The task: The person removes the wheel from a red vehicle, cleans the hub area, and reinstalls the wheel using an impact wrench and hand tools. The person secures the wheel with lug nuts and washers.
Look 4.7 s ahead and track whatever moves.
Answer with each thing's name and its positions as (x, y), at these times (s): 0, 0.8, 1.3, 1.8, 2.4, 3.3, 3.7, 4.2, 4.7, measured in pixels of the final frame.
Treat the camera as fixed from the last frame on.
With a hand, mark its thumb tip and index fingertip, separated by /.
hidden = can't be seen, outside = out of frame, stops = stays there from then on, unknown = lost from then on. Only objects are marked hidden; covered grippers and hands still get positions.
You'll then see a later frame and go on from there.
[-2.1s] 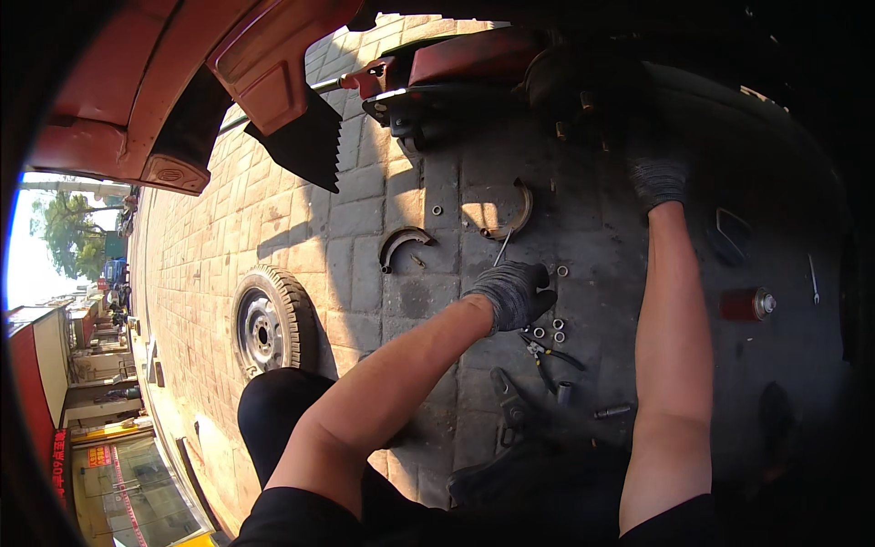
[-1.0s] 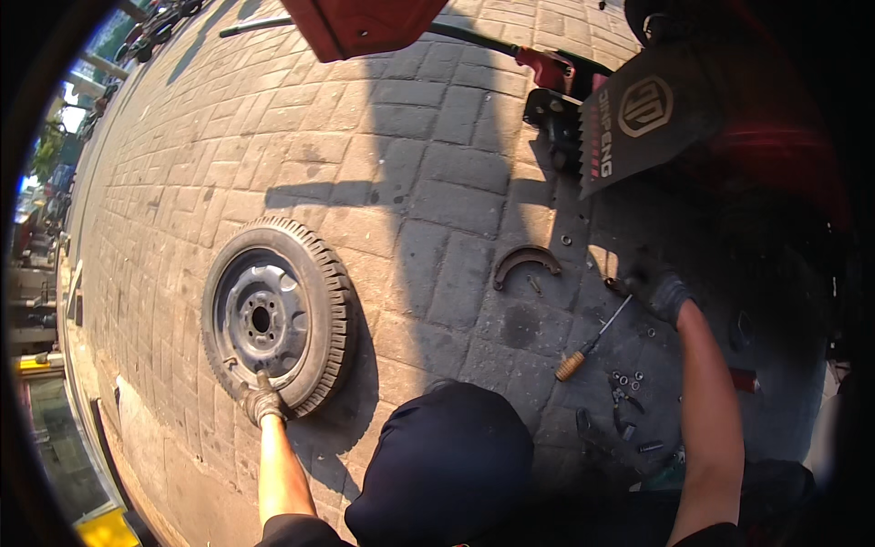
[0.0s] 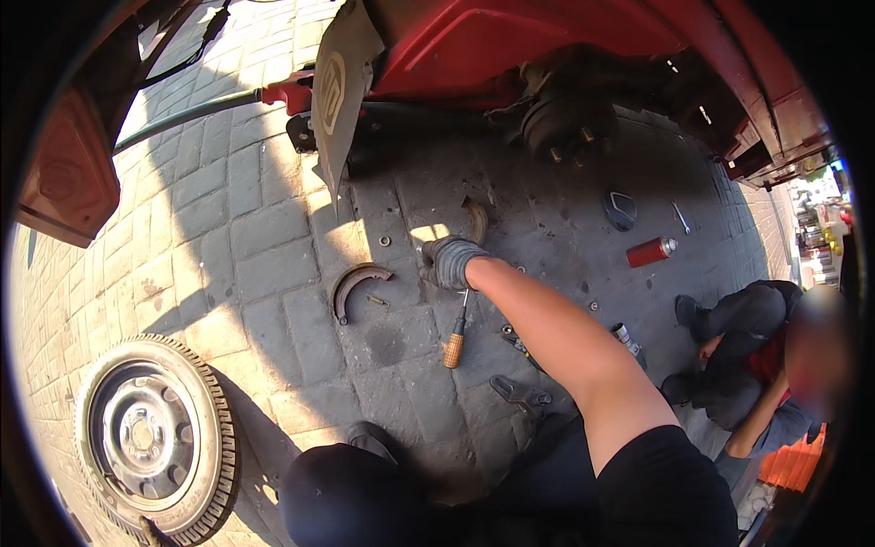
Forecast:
black tire on steel wheel: (150, 438) (162, 381) (201, 364) (264, 400) (696, 328) (705, 214) (752, 201) (731, 178) (705, 178)
rusty curved brake shoe: (479, 222) (379, 266) (298, 401) stops
dark curved brake shoe: (351, 279) (343, 286) (356, 369) stops
left hand: (135, 510)/(134, 521) (142, 500)/(92, 489) (152, 492)/(86, 452) (239, 472)/(133, 431) (446, 416)/(366, 275) (617, 130)/(610, 48) (631, 135)/(606, 49) (607, 110)/(578, 47) (556, 63)/(536, 24)
right hand: (425, 271)/(431, 256) (382, 305)/(375, 266) (355, 297)/(352, 272) (353, 464)/(284, 343) (588, 256)/(588, 223) (624, 197)/(622, 194) (656, 173)/(640, 175) (663, 161)/(642, 164) (643, 172)/(635, 174)

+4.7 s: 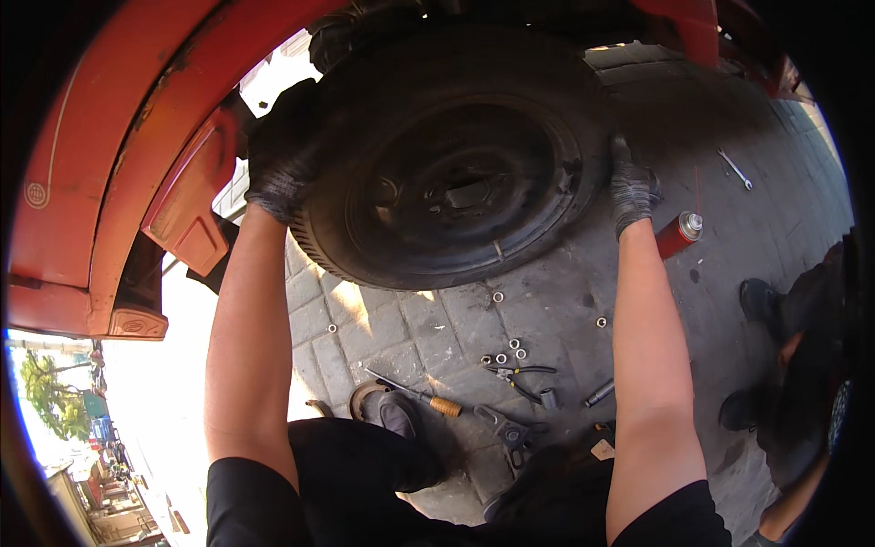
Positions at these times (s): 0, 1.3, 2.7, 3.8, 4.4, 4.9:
black tire on steel wheel: (458, 171) (452, 176) (457, 152) (456, 153) (452, 147) (454, 142)
left hand: (341, 120)/(320, 89) (270, 177)/(281, 157) (282, 223)/(291, 208) (339, 222)/(302, 194) (330, 225)/(300, 204) (328, 223)/(296, 195)
right hand: (614, 135)/(619, 138) (621, 111)/(599, 113) (629, 92)/(616, 82) (570, 152)/(587, 142) (559, 156)/(575, 149) (565, 158)/(595, 150)

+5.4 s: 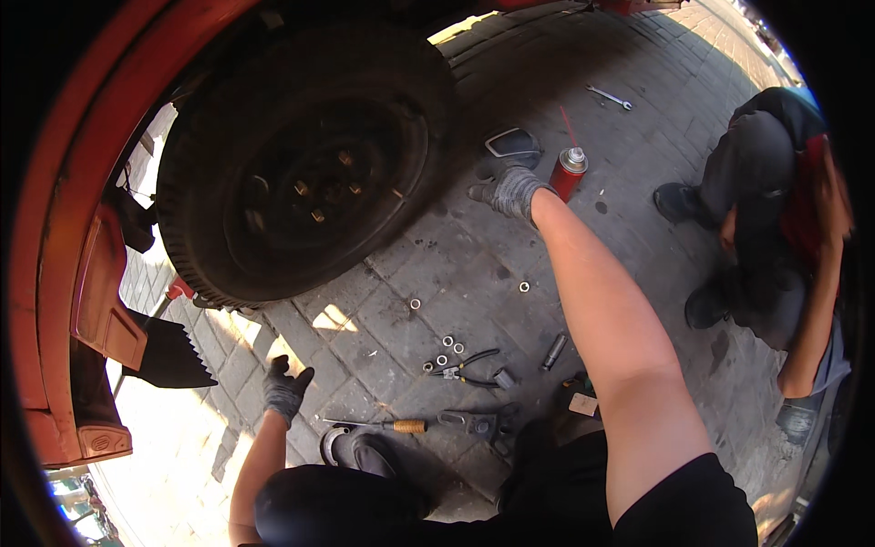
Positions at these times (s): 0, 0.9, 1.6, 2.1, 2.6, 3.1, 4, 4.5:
steel lug nut: (447, 341) (447, 341) hidden hidden hidden hidden (437, 348) (381, 368)
left hand: (311, 371)/(287, 358) (287, 391)/(276, 380) (329, 378)/(328, 372) (363, 370)/(370, 365) (367, 382)/(374, 368) (365, 380)/(373, 366) (368, 385)/(378, 364) (372, 380)/(385, 352)
right hand: (470, 196)/(477, 176) (484, 317)/(485, 296) (420, 315)/(417, 305) (430, 349)/(430, 335) (459, 349)/(453, 335) (457, 348)/(450, 332) (445, 349)/(432, 340) (389, 373)/(379, 357)

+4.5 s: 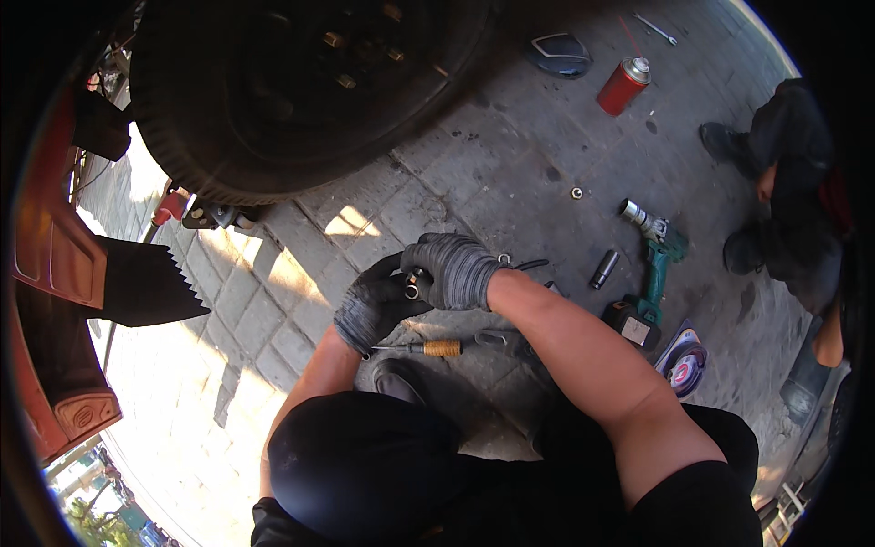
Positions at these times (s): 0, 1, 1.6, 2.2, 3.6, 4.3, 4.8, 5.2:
steel lug nut: (413, 278) hidden (375, 186) (385, 135) hidden hidden hidden (336, 44)
left hand: (403, 292)/(417, 259) (368, 173)/(382, 163) (375, 175)/(379, 177) (381, 153)/(387, 164) (502, 269)/(503, 218) (496, 250)/(489, 207) (489, 245)/(484, 198) (481, 225)/(470, 184)
right hand: (423, 283)/(410, 265) (376, 198)/(373, 168) (373, 195)/(359, 170) (375, 149)/(374, 125) (336, 57)/(359, 38) (325, 54)/(352, 53) (323, 70)/(346, 59) (324, 67)/(354, 52)

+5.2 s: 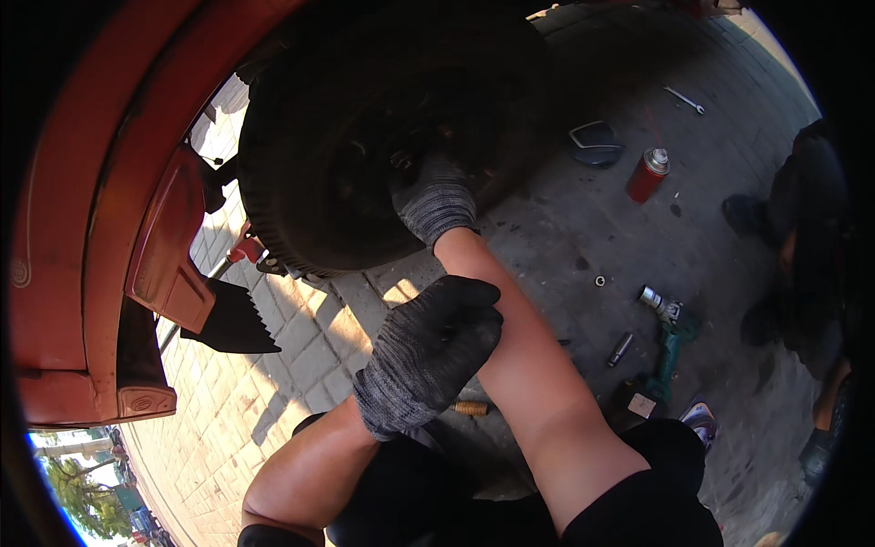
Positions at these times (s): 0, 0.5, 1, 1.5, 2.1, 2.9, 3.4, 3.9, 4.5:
metal ring washer: hidden hidden (376, 266) (406, 246) (411, 255) (399, 267) (397, 268) (401, 272) (401, 276)
steel lug nut: (498, 351) (498, 351) (498, 351) (498, 351) hidden hidden (450, 137) stops
left hand: (491, 329)/(490, 297) (444, 269)/(449, 256) (399, 262)/(390, 235) (395, 240)/(399, 215) (406, 241)/(415, 218) (387, 254)/(396, 232) (387, 255)/(393, 234) (390, 261)/(399, 245) (394, 261)/(402, 244)
right hand: (391, 168)/(415, 152) (370, 194)/(389, 163) (427, 225)/(428, 211) (519, 340)/(515, 329) (513, 345)/(512, 326) (488, 293)/(495, 277) (438, 139)/(455, 122) (436, 143)/(450, 129) (435, 137)/(449, 130)

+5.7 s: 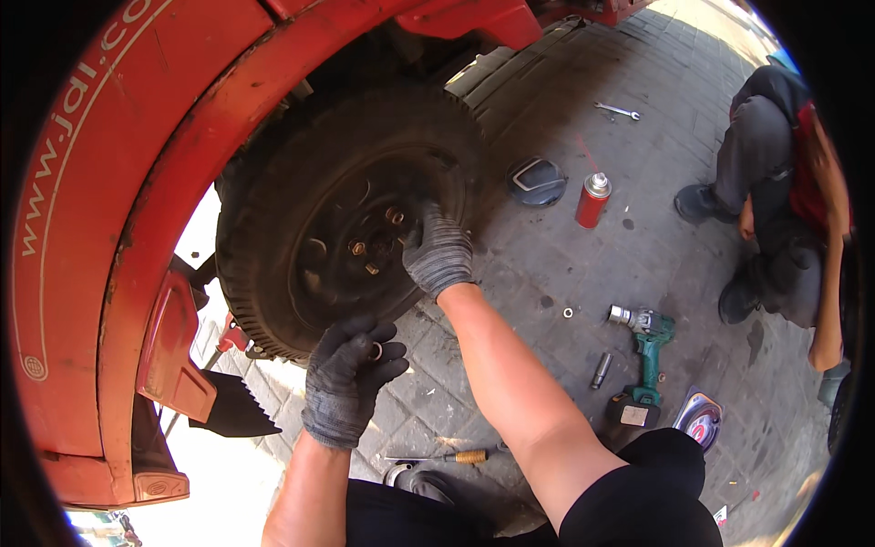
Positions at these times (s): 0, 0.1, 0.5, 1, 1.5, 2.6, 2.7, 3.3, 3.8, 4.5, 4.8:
metal ring washer: (375, 351) (375, 350) (367, 344) (378, 334) (395, 335) (397, 345) (399, 343) hidden hidden hidden hidden
steel lug nut: (567, 313) (567, 313) (567, 313) (545, 314) (519, 316) (405, 341) (402, 344) (398, 280) hidden hidden hidden
left hand: (364, 339)/(367, 320) (364, 340)/(367, 319) (357, 340)/(358, 312) (370, 330)/(370, 299) (391, 335)/(391, 306) (383, 324)/(406, 312) (374, 318)/(401, 310) (373, 338)/(378, 323) (375, 367)/(378, 343) stops
right hand: (405, 233)/(415, 211) (404, 238)/(412, 219) (444, 229)/(448, 216) (574, 310)/(577, 295) (526, 318)/(515, 303) (414, 339)/(401, 316) (410, 343)/(397, 320) (391, 285)/(394, 267) (374, 270)/(384, 245) (372, 270)/(381, 255) (377, 265)/(383, 258)

